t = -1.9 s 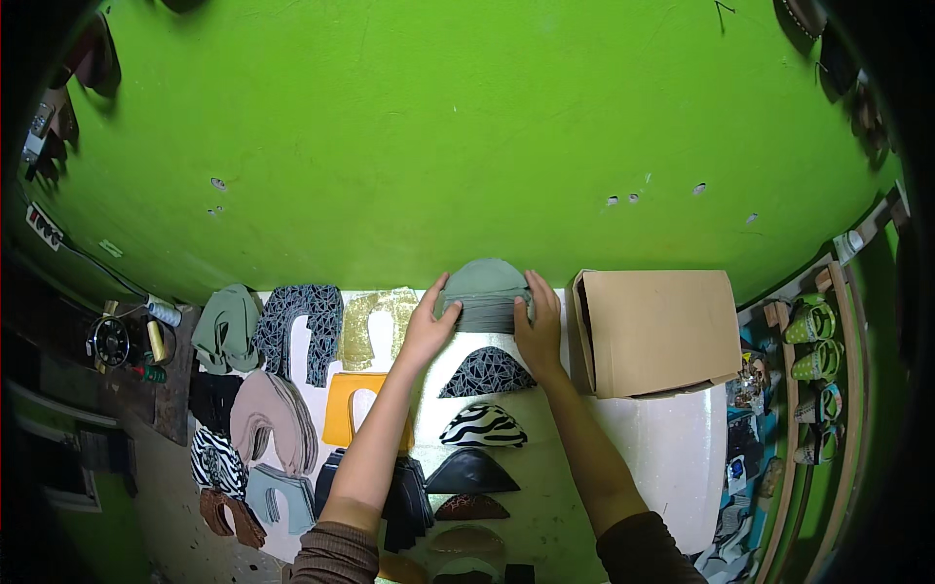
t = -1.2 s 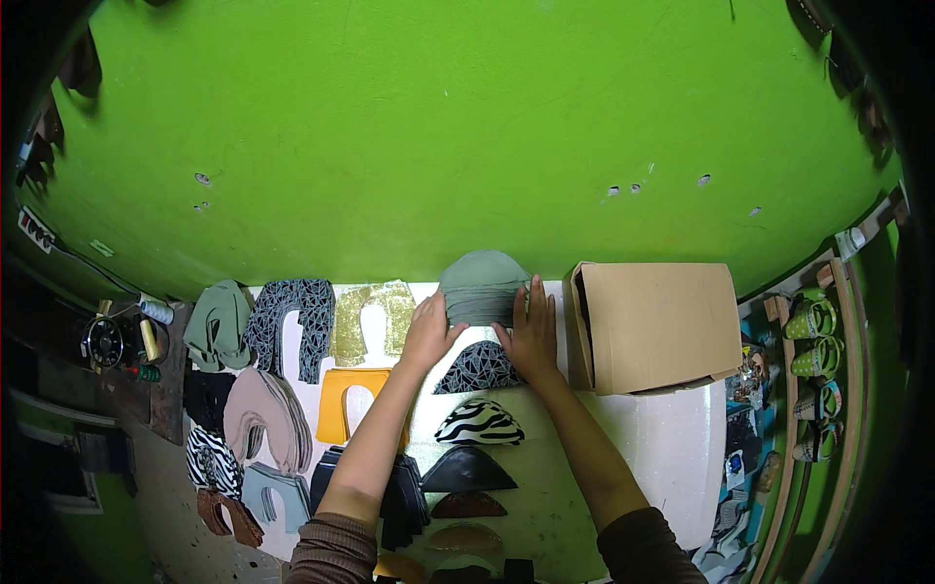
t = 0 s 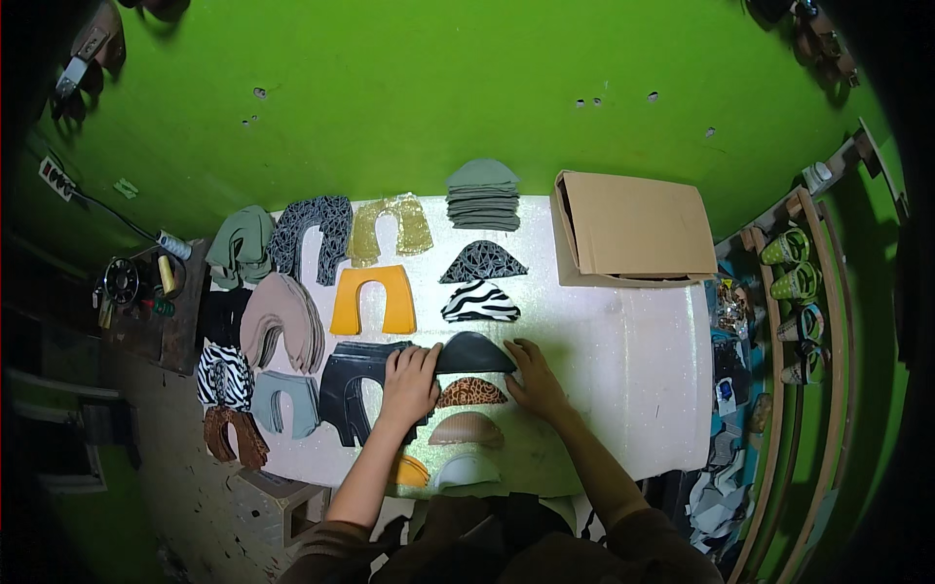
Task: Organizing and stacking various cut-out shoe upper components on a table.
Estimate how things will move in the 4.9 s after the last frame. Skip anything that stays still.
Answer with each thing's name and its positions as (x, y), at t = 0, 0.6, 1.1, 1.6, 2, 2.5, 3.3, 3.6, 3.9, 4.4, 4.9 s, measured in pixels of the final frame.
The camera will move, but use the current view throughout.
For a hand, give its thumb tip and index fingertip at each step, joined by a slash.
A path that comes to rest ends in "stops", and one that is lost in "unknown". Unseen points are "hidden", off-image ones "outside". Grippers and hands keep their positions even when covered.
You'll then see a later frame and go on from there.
stack of black half-moon pieces: (473, 353) (480, 356) (500, 346) stops
leopard-print half-moon pieces: (472, 393) (472, 393) (472, 393) (476, 391) (473, 389) (479, 391) (502, 387) stops
tan ribbed half-moon pieces: (467, 431) (467, 431) (467, 431) (467, 431) (467, 431) (467, 431) (467, 431) (483, 435) (485, 434) (489, 431) (502, 423)
left hand: (435, 383)/(439, 344) (442, 368)/(453, 342) (462, 359)/(473, 331) (443, 404)/(454, 373) (447, 396)/(458, 370) (450, 393)/(460, 374) (472, 400)/(475, 377) (453, 433)/(464, 410) (459, 432)/(468, 407) (461, 429)/(474, 403) (480, 434)/(489, 405)
right hand: (510, 376)/(510, 341) (508, 371)/(498, 344) (527, 365)/(518, 336) (512, 407)/(502, 383) (497, 404)/(491, 380) (497, 399)/(490, 381) (524, 396)/(516, 378) (521, 436)/(524, 408) (521, 424)/(532, 396) (512, 428)/(515, 403) (521, 434)/(514, 413)

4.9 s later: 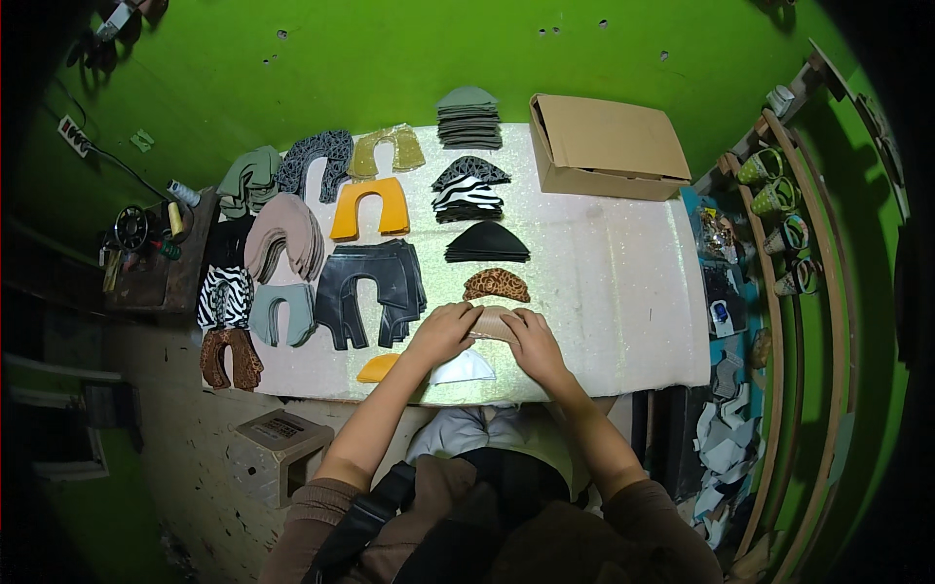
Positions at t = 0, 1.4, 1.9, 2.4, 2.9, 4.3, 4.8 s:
tan ribbed half-moon pieces: (492, 323) (493, 323) (493, 323) (496, 322) (491, 320) (566, 323) (566, 323)
yellow half-moon pieces: (380, 369) (380, 369) (380, 369) (380, 369) (380, 369) (394, 369) (395, 357)
left hand: (472, 339)/(479, 306) (471, 301)/(470, 267) (471, 297)/(466, 275) (479, 343)/(465, 303) (477, 338)/(471, 308) (388, 388)/(388, 349) (404, 370)/(395, 340)
right hand: (513, 340)/(505, 314) (512, 304)/(514, 276) (509, 297)/(507, 276) (518, 334)/(520, 300) (502, 335)/(502, 300) (409, 390)/(399, 354) (415, 353)/(408, 340)

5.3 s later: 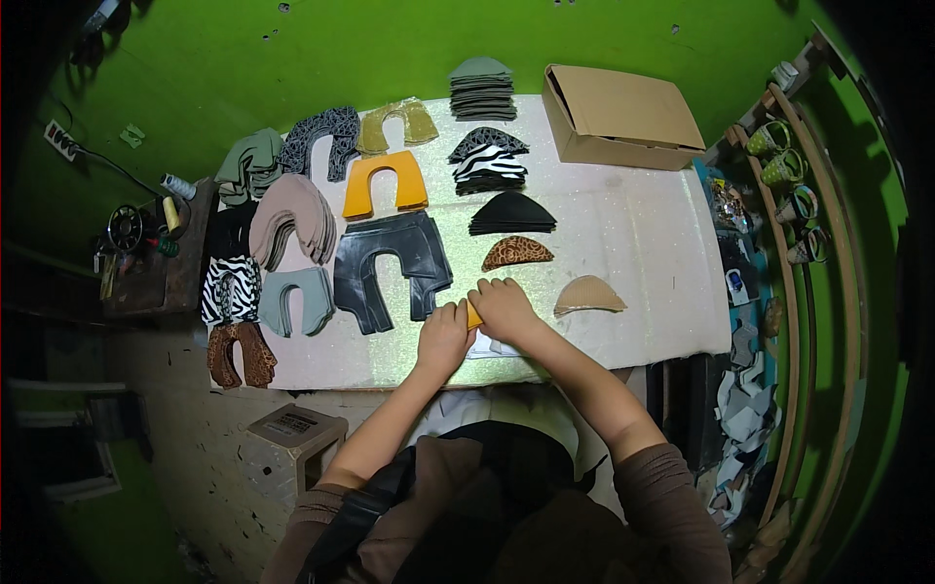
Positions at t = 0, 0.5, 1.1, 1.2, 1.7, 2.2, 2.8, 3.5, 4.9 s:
yellow half-moon pieces: (472, 314) (517, 292) (503, 293) (501, 294) (502, 290) (507, 288) stops
white half-moon pieces: (494, 345) (494, 345) (494, 345) (494, 345) (494, 345) (494, 345) (498, 338) (502, 334) (521, 315)
left hand: (472, 330)/(462, 300) (506, 311)/(506, 277) (476, 308)/(482, 279) (476, 312)/(481, 279) (481, 313)/(482, 280) (491, 312)/(488, 277) (495, 359)/(491, 321) (486, 353)/(484, 336) (523, 336)/(526, 309)
right hand: (483, 322)/(477, 300) (525, 307)/(525, 283) (514, 308)/(514, 282) (511, 310)/(510, 281) (514, 307)/(513, 276) (522, 305)/(516, 272) (506, 351)/(505, 319) (525, 352)/(503, 334) (573, 321)/(561, 290)

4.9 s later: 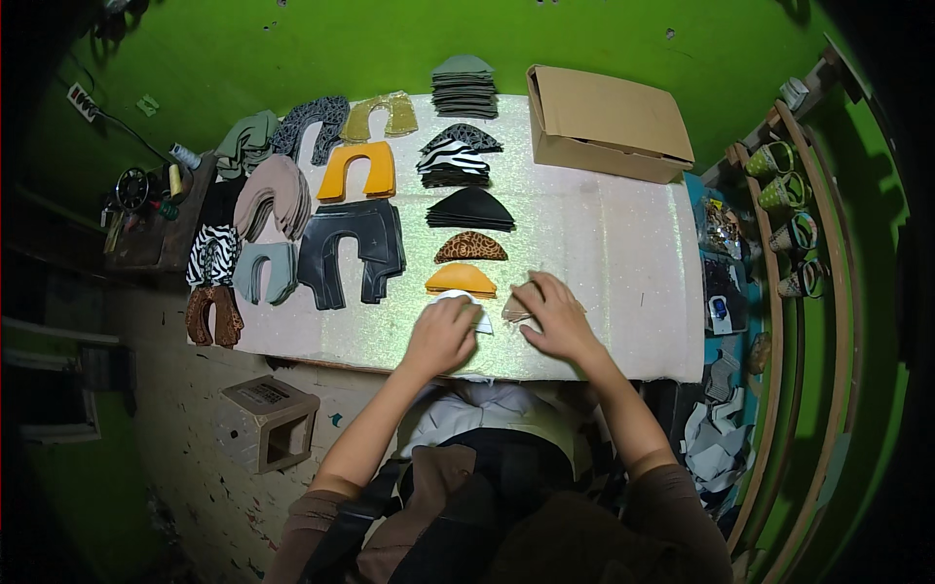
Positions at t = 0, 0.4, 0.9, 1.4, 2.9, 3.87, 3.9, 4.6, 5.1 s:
tan ribbed half-moon pieces: (532, 304) (538, 314) (513, 359) (445, 346) (452, 352) stops
left hand: (469, 332)/(474, 305) (529, 342)/(532, 302) (497, 366)/(507, 346) (431, 358)/(438, 338) (444, 265)/(441, 246) (440, 297)/(439, 273) (441, 296)/(440, 272) (412, 332)/(423, 303) (422, 329)/(431, 307)
right hand: (525, 325)/(514, 291) (546, 328)/(534, 295) (516, 376)/(514, 339) (456, 363)/(447, 335) (494, 267)/(498, 246) (483, 308)/(480, 279) (483, 306)/(481, 278) (500, 340)/(487, 308) (488, 334)/(474, 308)

